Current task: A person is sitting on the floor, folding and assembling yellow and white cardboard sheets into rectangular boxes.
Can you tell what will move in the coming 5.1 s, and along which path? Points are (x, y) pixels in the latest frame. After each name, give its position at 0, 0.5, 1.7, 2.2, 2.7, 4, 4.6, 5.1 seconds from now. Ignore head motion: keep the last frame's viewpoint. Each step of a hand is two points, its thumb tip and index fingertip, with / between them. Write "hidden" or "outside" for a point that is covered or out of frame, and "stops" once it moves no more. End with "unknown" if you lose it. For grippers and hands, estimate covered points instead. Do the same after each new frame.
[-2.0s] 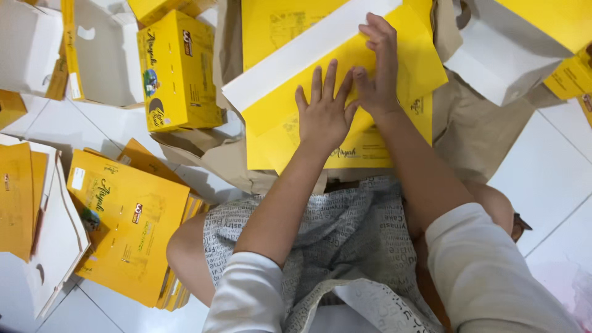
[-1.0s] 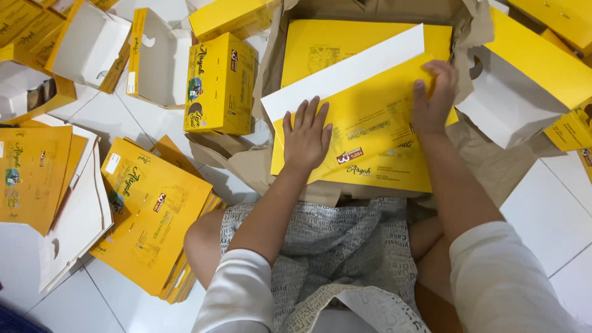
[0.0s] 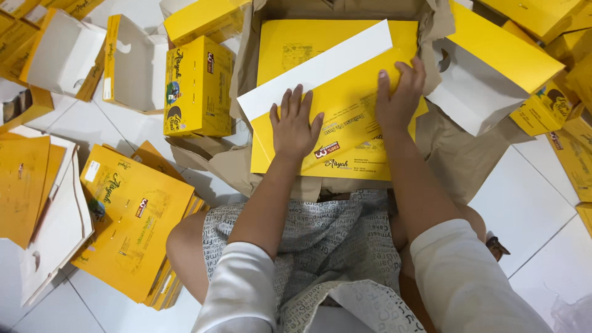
yellow and white cardboard box blanks (thin bunch): (335, 93) (334, 97) (300, 205) (324, 179) (381, 50) (323, 90) (337, 121) (343, 124)
left hand: (321, 112)/(311, 92) (335, 108)/(305, 88) (280, 213)/(304, 215) (282, 180)/(308, 182) (199, 143)/(161, 122) (305, 126)/(300, 114) (306, 159)/(308, 151) (281, 180)/(281, 162)

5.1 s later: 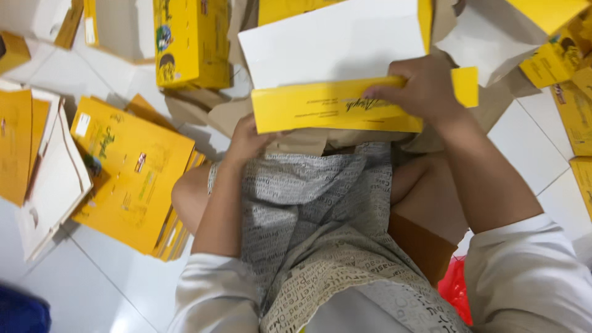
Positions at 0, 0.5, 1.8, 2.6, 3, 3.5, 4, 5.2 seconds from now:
yellow and white cardboard box blanks (thin bunch): (347, 72) (346, 68) (341, 60) (337, 55) (335, 56) (334, 57) (335, 57) (336, 94)
left hand: (281, 134)/(281, 115) (280, 114)/(283, 116) (306, 75)/(295, 50) (313, 75)/(299, 50) (320, 71)/(301, 45) (320, 73)/(303, 50) (306, 73)/(290, 50) (350, 139)/(351, 127)
right hand: (365, 93)/(400, 93) (328, 33)/(349, 40) (408, 24)/(414, 17) (376, 40)/(379, 23) (367, 51)/(374, 28) (373, 53)/(377, 29) (363, 55)/(385, 31) (367, 147)/(383, 122)

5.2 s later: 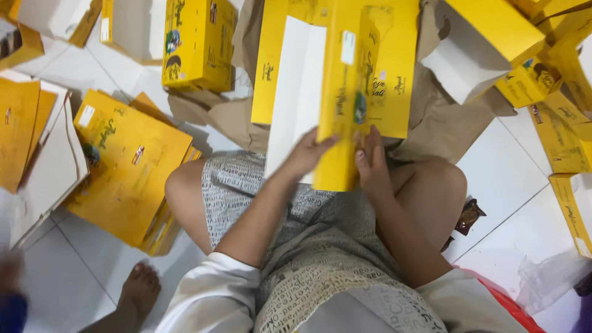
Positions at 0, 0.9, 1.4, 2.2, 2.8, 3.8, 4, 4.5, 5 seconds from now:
yellow and white cardboard box blanks (thin bunch): (328, 97) (356, 109) (342, 113) (362, 64) (335, 125) (326, 150) (323, 147) (318, 156) (320, 171)
left hand: (340, 138)/(342, 128) (290, 136)/(291, 133) (289, 147)/(273, 153) (272, 112)/(270, 108) (292, 82)/(287, 52) (280, 93)/(279, 90) (273, 89)/(270, 80) (276, 87)/(274, 74) (269, 111)/(263, 104)
right hand: (356, 148)/(373, 127) (420, 160)/(413, 147) (404, 156)/(413, 156) (412, 103)/(432, 107) (360, 101)/(370, 73) (315, 95)/(318, 64) (301, 91)/(303, 64) (307, 94)/(304, 74) (301, 113)/(299, 105)

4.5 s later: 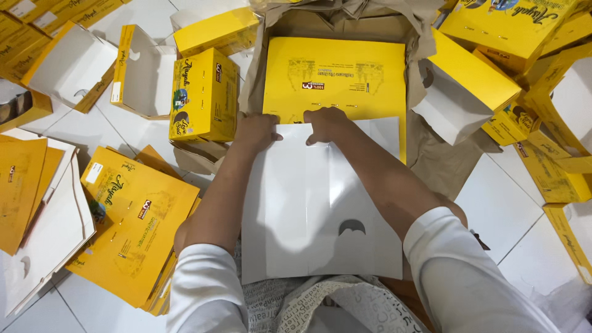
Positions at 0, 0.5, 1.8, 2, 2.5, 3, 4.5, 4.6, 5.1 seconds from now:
yellow and white cardboard box blanks (thin bunch): (322, 199) (325, 214) (322, 225) (324, 225) (334, 215) (333, 192) stops
left hand: (278, 136)/(276, 124) (273, 159)/(267, 153) (278, 176)/(268, 177) (287, 186)/(275, 182) (310, 172)/(284, 160) (313, 146)/(289, 135) (296, 130)/(282, 116) stops
right hand: (308, 141)/(304, 123) (303, 159)/(301, 152) (300, 216)/(298, 188) (306, 205)/(304, 181) (330, 126)/(328, 112) (342, 145)/(351, 131) (329, 61)/(331, 42) (334, 87)/(336, 71) (333, 150)/(340, 130)

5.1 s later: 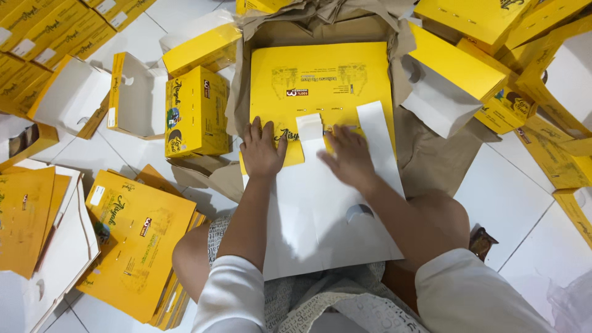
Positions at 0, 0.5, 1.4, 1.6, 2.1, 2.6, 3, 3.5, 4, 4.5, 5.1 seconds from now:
yellow and white cardboard box blanks (thin bunch): (326, 196) (324, 195) (325, 198) (327, 198) (329, 200) (325, 203) (312, 217) (316, 216) stops
left hand: (283, 136)/(271, 125) (282, 136)/(270, 124) (282, 137)/(271, 125) (281, 137)/(269, 125) (282, 137)/(271, 125) (281, 138)/(269, 126) (281, 139)/(269, 125) (279, 139)/(267, 127) (280, 139)/(269, 128) (280, 140)/(267, 128) (301, 164)/(288, 150)
right hand: (320, 153)/(326, 133) (320, 136)/(326, 115) (300, 178)/(309, 145) (301, 154)/(308, 137) (339, 120)/(349, 113) (349, 115)/(367, 125) (368, 179)/(377, 167) (386, 171)/(384, 168) (379, 155)/(384, 157) (382, 146)/(384, 150) (379, 151)/(380, 153)

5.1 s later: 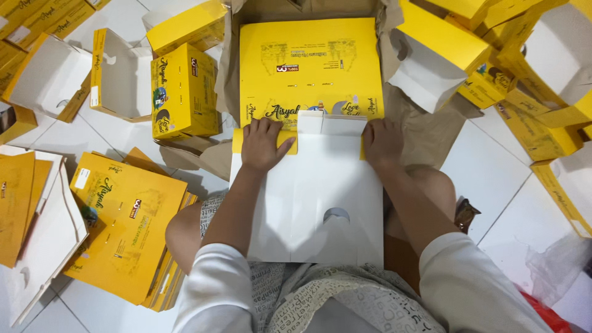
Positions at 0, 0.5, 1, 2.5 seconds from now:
yellow and white cardboard box blanks (thin bunch): (310, 192) (302, 187) (311, 111) (337, 166)
left hand: (293, 140)/(279, 127) (239, 158)/(233, 145) (314, 206)/(301, 190) (296, 144)/(288, 119)
right hand: (369, 127)/(370, 129) (416, 155)/(395, 150) (384, 92)/(399, 103) (315, 148)/(320, 124)

